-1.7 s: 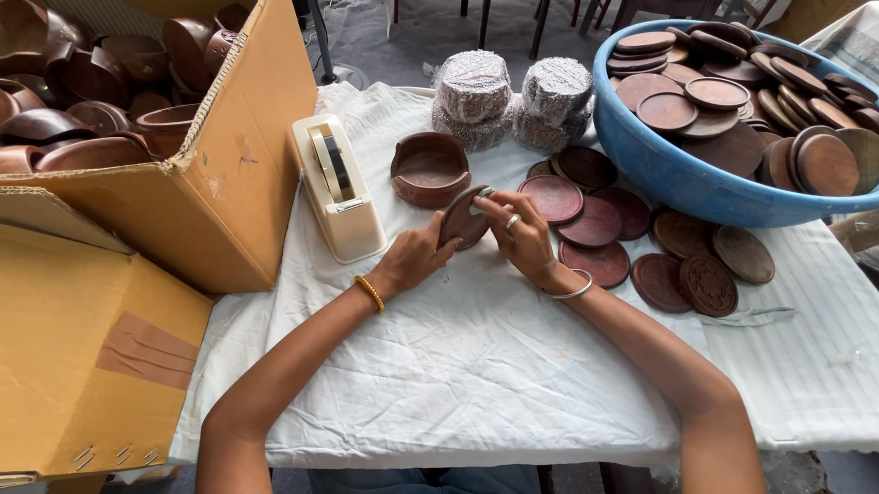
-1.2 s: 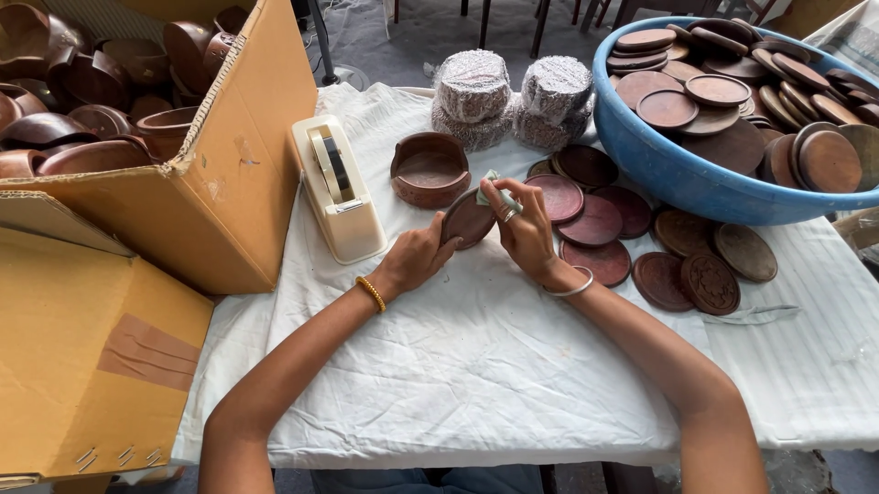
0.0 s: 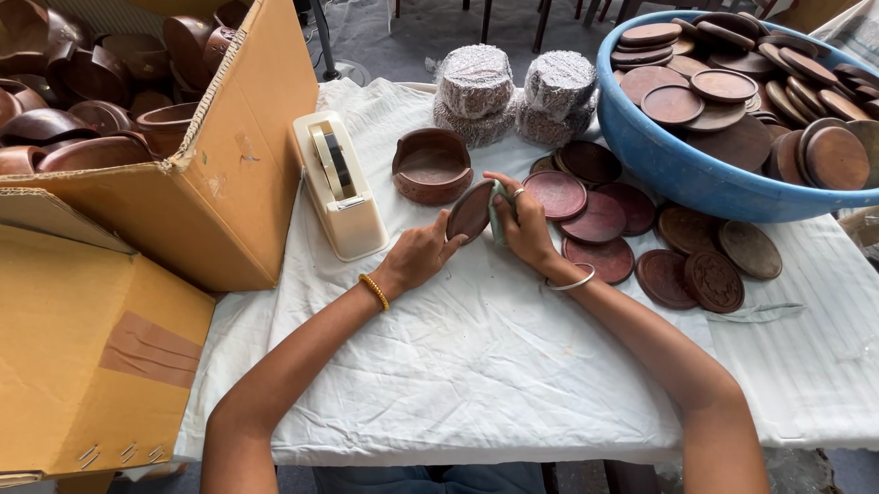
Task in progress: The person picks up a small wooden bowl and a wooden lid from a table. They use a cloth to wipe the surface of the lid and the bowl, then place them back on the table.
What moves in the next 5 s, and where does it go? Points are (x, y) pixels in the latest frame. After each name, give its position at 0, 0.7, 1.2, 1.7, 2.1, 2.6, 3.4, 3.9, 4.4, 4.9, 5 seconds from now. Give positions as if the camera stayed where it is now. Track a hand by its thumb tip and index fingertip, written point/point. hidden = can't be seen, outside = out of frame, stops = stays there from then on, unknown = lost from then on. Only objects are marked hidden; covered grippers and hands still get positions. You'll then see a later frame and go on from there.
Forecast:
small pale green cloth: (499, 211) (515, 201) (504, 202) (480, 200) (473, 207) (473, 204) (467, 224) (473, 219) (474, 216) (474, 225) (469, 249)
left hand: (463, 241)/(448, 218) (444, 214)/(426, 180) (456, 233)/(453, 196) (459, 239)/(451, 206) (458, 242)/(447, 204) (459, 249)/(448, 203) (444, 212)/(445, 205) stops
right hand: (497, 194)/(489, 171) (507, 207)/(508, 179) (504, 204)/(513, 191) (486, 212)/(478, 187) (481, 217)/(469, 200) (481, 218)/(467, 197) (473, 239)/(459, 218) (484, 230)/(466, 208) (492, 222)/(471, 205) (484, 236)/(470, 221) (474, 258)/(462, 241)

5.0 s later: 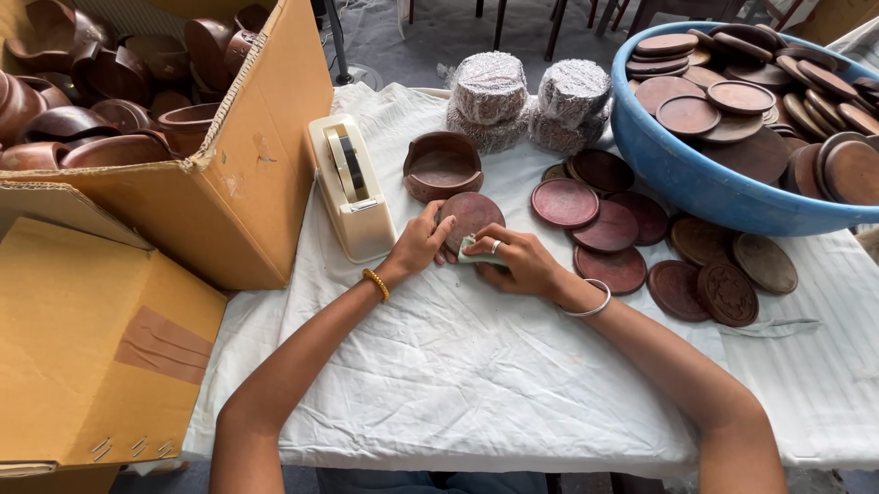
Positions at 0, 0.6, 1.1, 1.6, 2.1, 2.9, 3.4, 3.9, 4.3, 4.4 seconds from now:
small pale green cloth: (478, 252) (484, 242) (482, 253) (514, 209) (504, 206) (481, 208) (482, 212) (470, 230) stops
right hand: (483, 262)/(472, 245) (489, 257)/(484, 241) (485, 269)/(477, 250) (507, 207)/(529, 166) (524, 209)/(511, 183) (499, 235)/(474, 206) (495, 237)/(472, 205) (483, 259)/(452, 231) stops

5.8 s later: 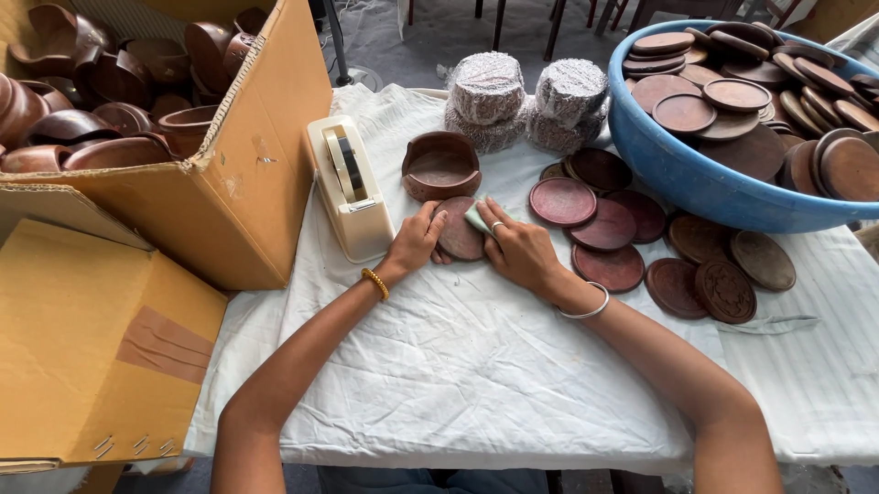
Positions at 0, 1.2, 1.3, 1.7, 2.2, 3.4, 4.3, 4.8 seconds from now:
round wooden lid: (463, 228) (476, 238) (479, 242) (483, 236) (483, 234) (480, 236) stops
small pale green cloth: (478, 217) (484, 222) (481, 228) (504, 210) (503, 205) (489, 225) (499, 210) (500, 208)
left hand: (446, 212)/(448, 208) (477, 260)/(462, 234) (475, 261)/(465, 229) (479, 261)/(468, 233) (478, 258)/(465, 232) (474, 252)/(463, 234) (477, 252)/(478, 225) (472, 250)/(472, 229)
right hand: (488, 245)/(476, 205) (494, 229)/(482, 196) (484, 236)/(474, 203) (495, 226)/(488, 197) (498, 221)/(490, 196) (489, 229)/(477, 203) stops

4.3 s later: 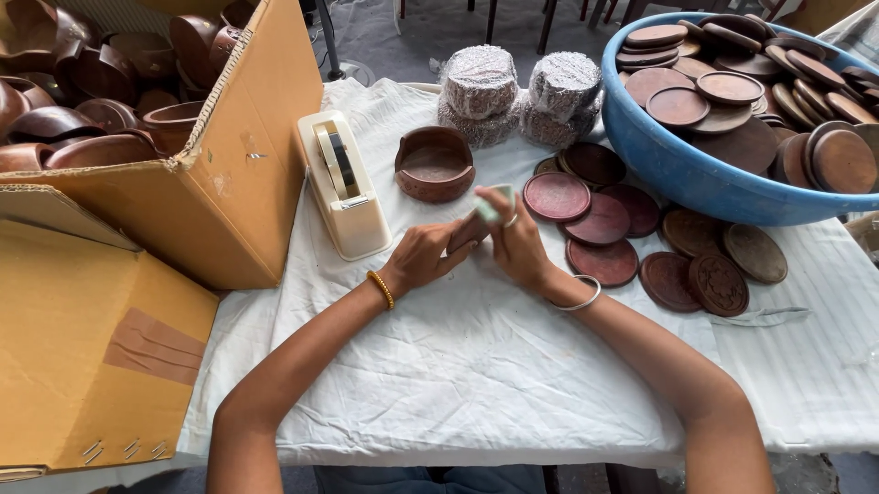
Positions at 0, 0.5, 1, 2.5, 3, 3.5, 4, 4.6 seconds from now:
small pale green cloth: (493, 204) (493, 202) (495, 201) (472, 233) (473, 229) (474, 226) (487, 216) (477, 237)
left hand: (471, 246)/(472, 220) (467, 245)/(466, 224) (469, 244)/(461, 229) (473, 261)/(464, 244) stops
right hand: (484, 221)/(478, 194) (485, 220)/(480, 188) (488, 216)/(482, 182) (471, 238)/(456, 215) (471, 234)/(458, 209) (475, 232)/(460, 205) (478, 232)/(473, 198) (476, 232)/(460, 214)

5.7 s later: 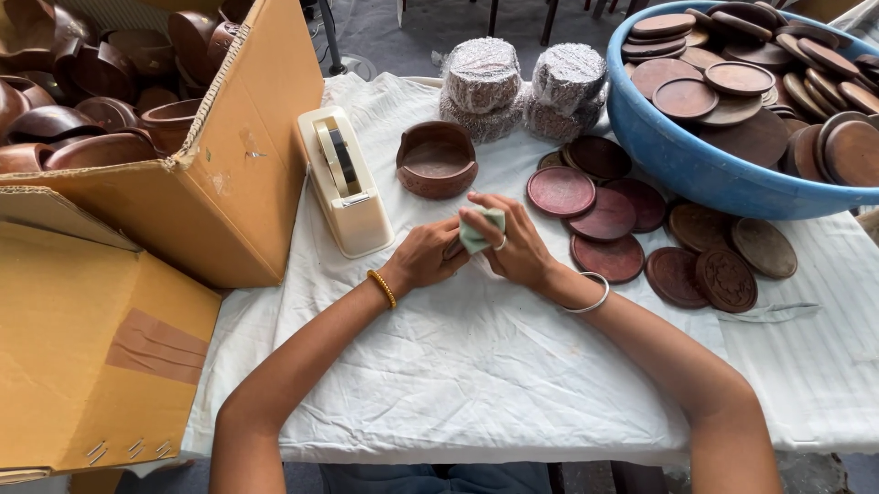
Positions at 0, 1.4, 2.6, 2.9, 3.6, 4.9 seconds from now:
small pale green cloth: (481, 229) (491, 207) (492, 209) (501, 212) (493, 211) (480, 234)
right hand: (468, 242)/(466, 208) (485, 222)/(481, 186) (485, 212)/(482, 192) (494, 220)/(491, 198) (483, 222)/(478, 191) (469, 240)/(462, 213)

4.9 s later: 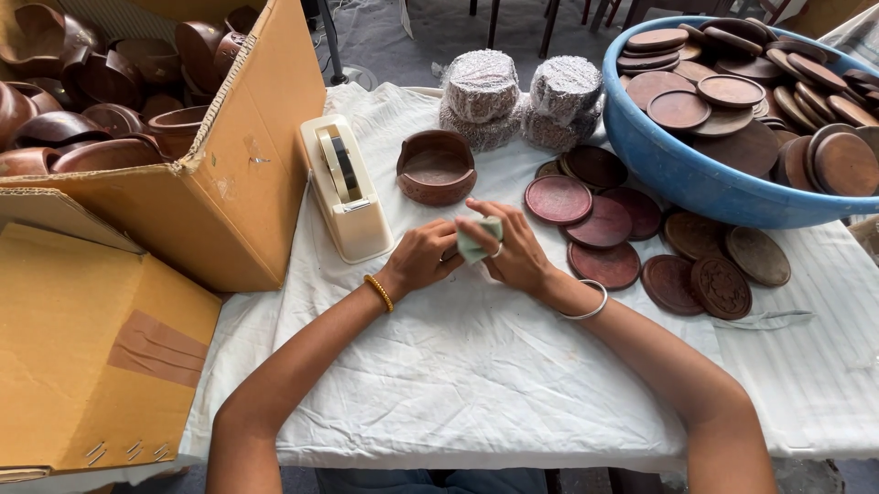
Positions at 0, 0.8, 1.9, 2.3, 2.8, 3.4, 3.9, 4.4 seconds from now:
round wooden lid: (464, 242) (463, 228) (462, 238) (463, 228) (463, 239) (462, 223) (465, 222) (469, 228)
small pale green cloth: (479, 239) (493, 216) (480, 235) (493, 216) (481, 234) (494, 217) (494, 223) (481, 214)
left hand: (468, 256)/(464, 243) (468, 244)/(462, 234) (468, 252)/(468, 239) (469, 243)/(466, 229) (467, 252)/(467, 239) (470, 240)/(464, 228) (442, 208)/(447, 196) (454, 233)/(435, 177)
right hand: (468, 245)/(461, 218) (486, 224)/(486, 193) (469, 243)/(464, 214) (485, 214)/(478, 194) (473, 243)/(465, 212) (485, 215)/(483, 196) (491, 224)/(484, 201) (478, 225)/(480, 205)

